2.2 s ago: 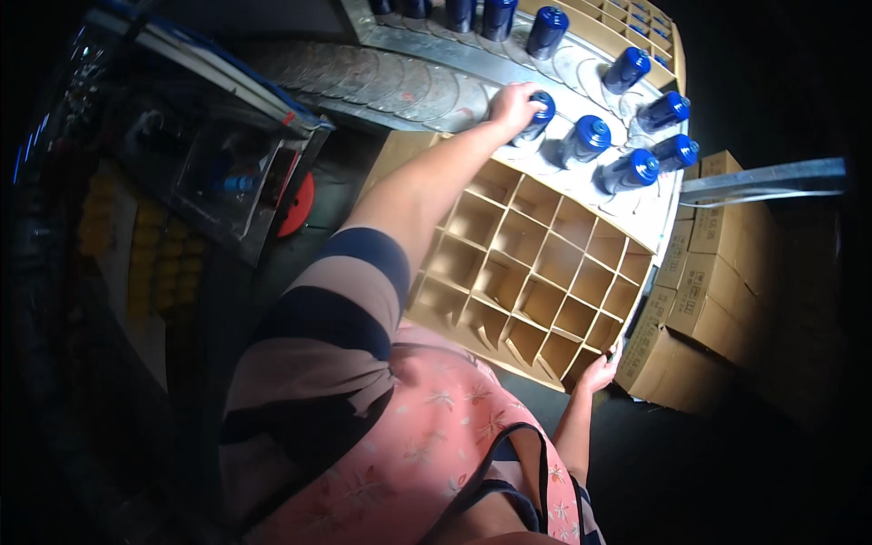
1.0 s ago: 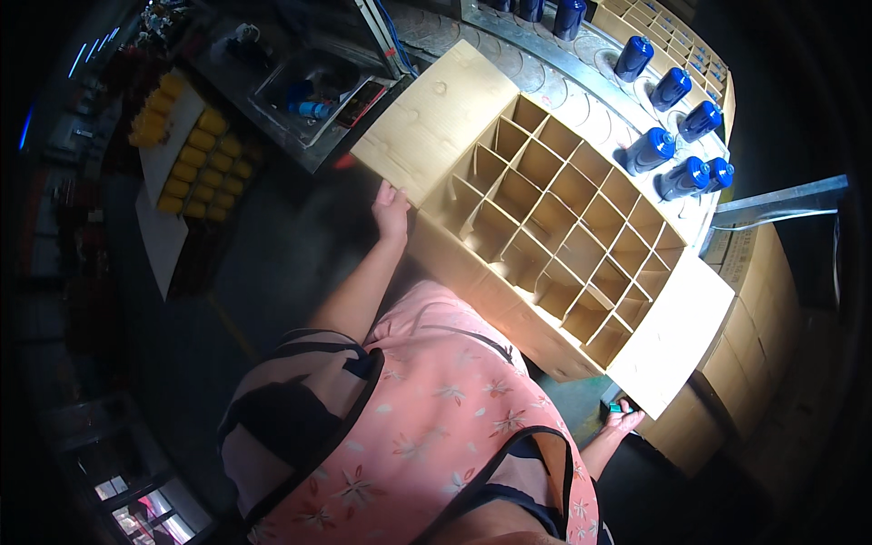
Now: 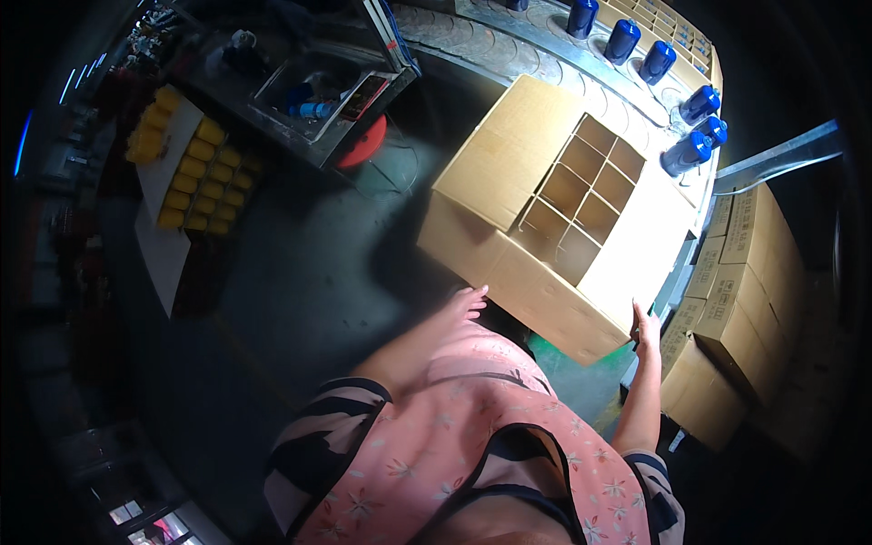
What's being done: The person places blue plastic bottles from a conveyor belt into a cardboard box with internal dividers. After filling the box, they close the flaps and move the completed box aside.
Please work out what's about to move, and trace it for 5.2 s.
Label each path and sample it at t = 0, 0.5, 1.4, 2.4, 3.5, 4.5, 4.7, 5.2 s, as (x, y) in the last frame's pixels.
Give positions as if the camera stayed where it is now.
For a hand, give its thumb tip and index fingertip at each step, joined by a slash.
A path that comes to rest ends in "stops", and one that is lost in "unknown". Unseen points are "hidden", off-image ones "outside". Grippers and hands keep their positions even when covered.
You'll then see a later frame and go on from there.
empty cardboard box with dividers: (556, 225) (553, 258) (531, 263) (353, 360) (360, 273) stops
green utility knife: (636, 331) (642, 340) (622, 339) (393, 393) (670, 443) (773, 286) (780, 244) (784, 144)
left hand: (486, 289)/(483, 291) (468, 332)/(469, 329) (510, 284)/(494, 282) (320, 413)/(329, 407) (607, 392)/(605, 391) (764, 206)/(761, 208) (769, 180)/(767, 183) (725, 70)/(719, 65)
right hand: (637, 302)/(636, 306) (628, 334)/(629, 338) (620, 311)/(622, 306) (400, 401)/(379, 388) (670, 437)/(669, 432) (772, 276)/(768, 277) (779, 236)/(775, 237) (780, 140)/(777, 139)

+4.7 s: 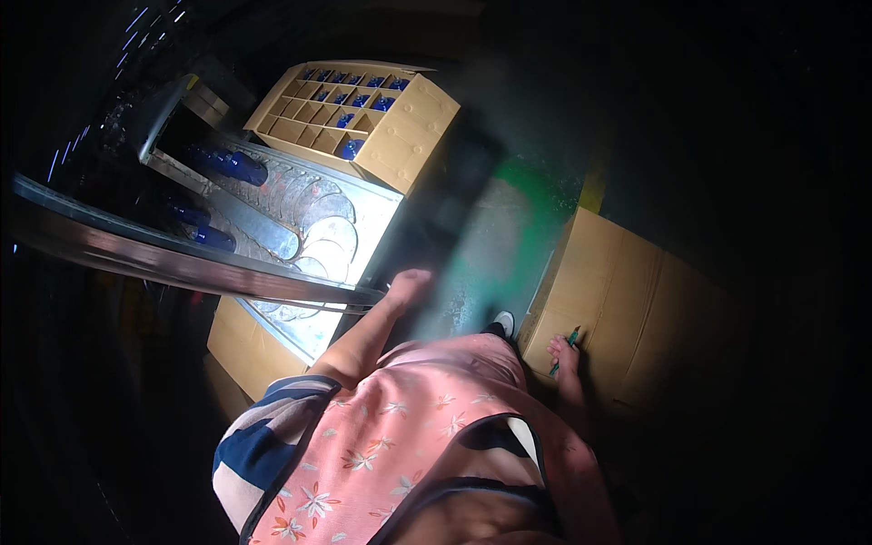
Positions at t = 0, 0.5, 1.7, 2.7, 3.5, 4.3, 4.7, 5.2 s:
green utility knife: (567, 346) (588, 141) (418, 23) (319, 44) (327, 35) (313, 48) stops
blue plastic bottle: (350, 149) (362, 129) (232, 113) (200, 69) stops
blue plastic bottle: hidden (348, 108) (348, 108) (348, 108) (337, 80) (222, 116) (209, 87) (209, 87)
left hand: (429, 272)/(434, 277) (356, 120)/(347, 120) (228, 119)/(219, 124) (287, 94)/(281, 93) (316, 60)/(310, 56) (218, 119)/(213, 125) (232, 88)/(230, 88) (304, 49)/(301, 45)
right hand: (559, 335)/(556, 336) (575, 137)/(572, 139) (413, 32)/(415, 39) (316, 45)/(314, 46) (325, 36)/(322, 37) (311, 50)/(307, 47) (306, 49)/(303, 46) (313, 45)/(311, 43)

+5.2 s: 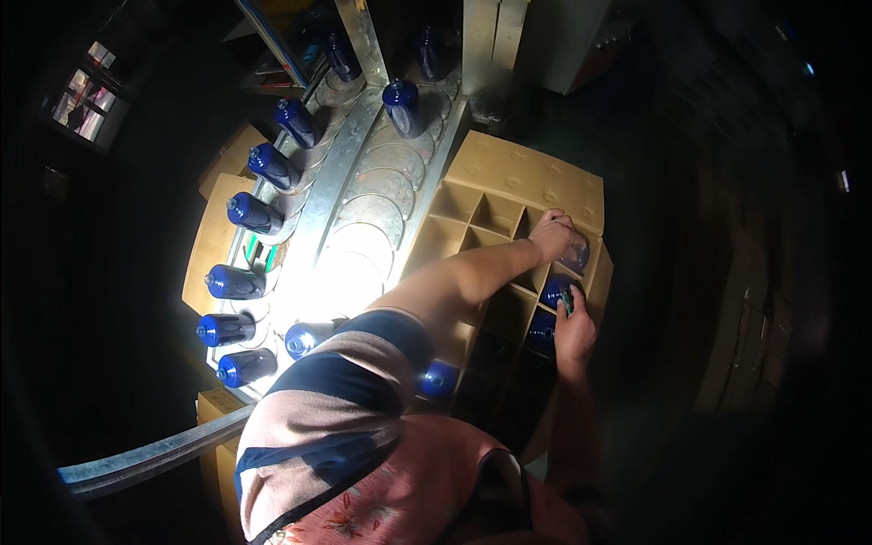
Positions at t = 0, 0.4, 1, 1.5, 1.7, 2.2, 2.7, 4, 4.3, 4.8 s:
green utility knife: (567, 300) (563, 310) (558, 277) (579, 273) (542, 225) (412, 91) (427, 78) hidden (568, 127) (403, 79)
blue plastic bottle: (574, 251) (532, 199) (382, 118) (373, 82) (373, 82) (373, 82) (373, 82) hidden hidden hidden
blue plastic bottle: (559, 293) (558, 296) (554, 275) (567, 267) (554, 261) (362, 117) (340, 65) (340, 65) (340, 65) hidden
blue plastic bottle: (308, 341) (308, 341) (308, 341) (308, 341) (322, 211) (329, 178) (340, 123) (378, 116) stops
blue plastic bottle: (545, 331) (545, 331) (545, 331) (545, 331) (545, 331) hidden hidden (547, 297) (507, 135) (396, 95)
blue plastic bottle: hidden hidden hidden hidden (302, 335) (302, 335) (302, 335) (338, 184) (345, 147) (374, 96)
left hand: (571, 259)/(582, 244) (499, 192)/(502, 166) (384, 106)/(377, 95) (351, 163)/(353, 151) (335, 218)/(340, 198) (345, 188)/(346, 168) (353, 133)/(349, 119) (342, 184)/(342, 166) (349, 152)/(345, 135) (306, 227)/(308, 215)
right hand: (561, 303)/(573, 288) (555, 315)/(570, 296) (550, 280)/(565, 266) (565, 278)/(577, 266) (575, 256)/(583, 244) (390, 100)/(402, 95) (411, 83)/(412, 80) (563, 289)/(574, 277) (528, 132)/(533, 116) (392, 83)/(400, 78)

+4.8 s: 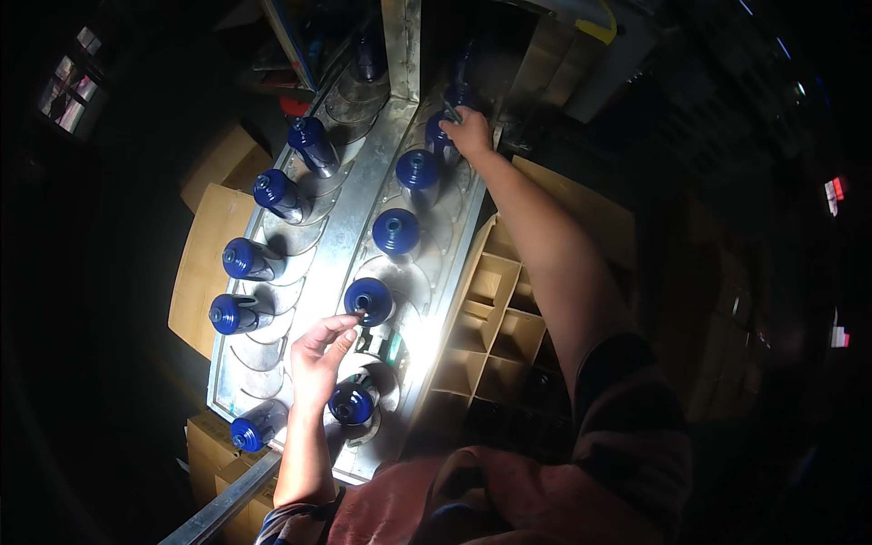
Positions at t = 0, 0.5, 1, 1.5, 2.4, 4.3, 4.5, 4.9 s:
green utility knife: (454, 116) (530, 275) (572, 400) (570, 391) (579, 393) (573, 383) (575, 389) (581, 384)
blue plastic bottle: (441, 134) (450, 106) (450, 106) hidden hidden hidden hidden hidden
blue plastic bottle: (368, 301) (368, 301) (368, 301) (389, 195) (451, 214) hidden hidden hidden
blue plastic bottle: (524, 396) (524, 396) (524, 396) (524, 396) (524, 396) (356, 302) (368, 290) (368, 290)
blue plastic bottle: hidden hidden hidden hidden hidden (350, 411) (350, 411) (375, 353)
left hand: (354, 332)/(355, 315) (396, 325)/(398, 310) (420, 404)/(427, 392) (382, 192)/(380, 166) (469, 418)/(476, 412) (349, 291)/(335, 268) (333, 318)/(322, 292) (348, 302)/(342, 282)
right hand: (440, 120)/(449, 114) (624, 231)/(621, 226) (569, 394)/(570, 381) (574, 387)/(576, 376) (578, 390)/(578, 381) (569, 385)/(579, 374) (569, 389)/(580, 377) (578, 382)/(588, 371)

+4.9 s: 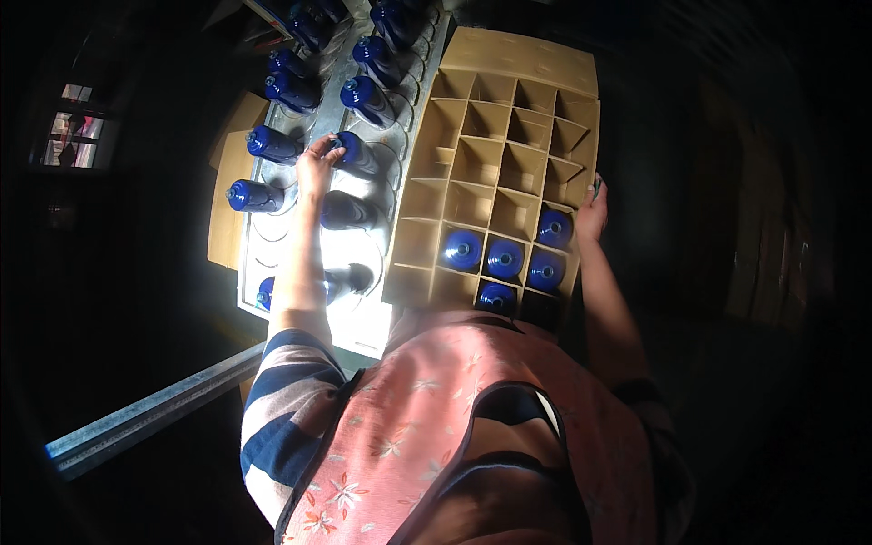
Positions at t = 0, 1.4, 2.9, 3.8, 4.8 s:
green utility knife: (595, 188) (601, 205) hidden hidden (585, 196)
blue plastic bottle: (352, 151) (378, 210) hidden hidden hidden
blue plastic bottle: (461, 249) (428, 276) (382, 198) (375, 150) hidden
blue plastic bottle: hidden hidden (260, 321) (257, 248) (339, 189)
left hand: (342, 149)/(335, 138) (407, 323)/(396, 308) (355, 256)/(342, 237) (251, 244)/(241, 237) (358, 163)/(348, 147)
right hand: (590, 184)/(598, 173) (595, 205)/(601, 196) (631, 238)/(633, 222) (595, 195)/(603, 184) (580, 194)/(590, 184)

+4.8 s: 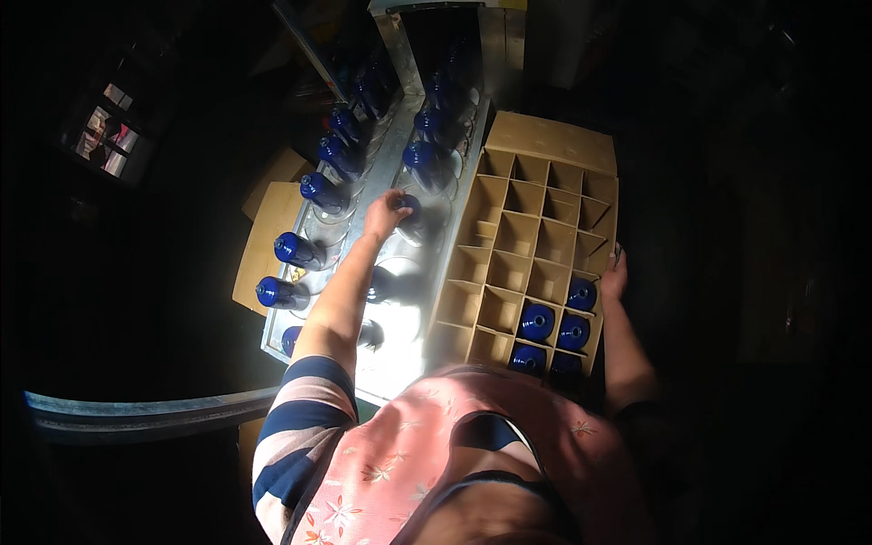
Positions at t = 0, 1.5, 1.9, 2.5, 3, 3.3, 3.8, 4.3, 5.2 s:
green utility knife: (616, 256) (620, 334) (614, 316) (603, 310) (603, 306) (601, 297) (609, 308) (612, 312) (612, 327)
blue plastic bottle: (407, 214) (395, 172) (395, 172) hidden hidden hidden hidden hidden hidden
blue plastic bottle: (379, 285) (410, 214) (413, 177) (413, 177) (413, 177) hidden hidden hidden hidden
blue plastic bottle: hidden (381, 265) (383, 229) (408, 196) (455, 183) (455, 183) (455, 183) hidden hidden
blue plastic bottle: (527, 360) (527, 360) (527, 360) (527, 360) (527, 360) (527, 360) (534, 366) (498, 344) (346, 239)
left hand: (408, 212)/(399, 196) (413, 207)/(407, 190) (386, 236)/(387, 214) (403, 187)/(401, 174) (466, 246)/(468, 238) (490, 327)/(493, 319) (522, 374)/(533, 356) (463, 335)/(464, 311) (342, 232)/(332, 223)
right hand: (611, 253)/(619, 245) (615, 329)/(619, 320) (609, 312)/(615, 300) (599, 306)/(606, 294) (598, 307)/(604, 296) (593, 295)/(599, 285) (602, 308)/(607, 299) (607, 308)/(611, 299) (604, 324)/(611, 314)

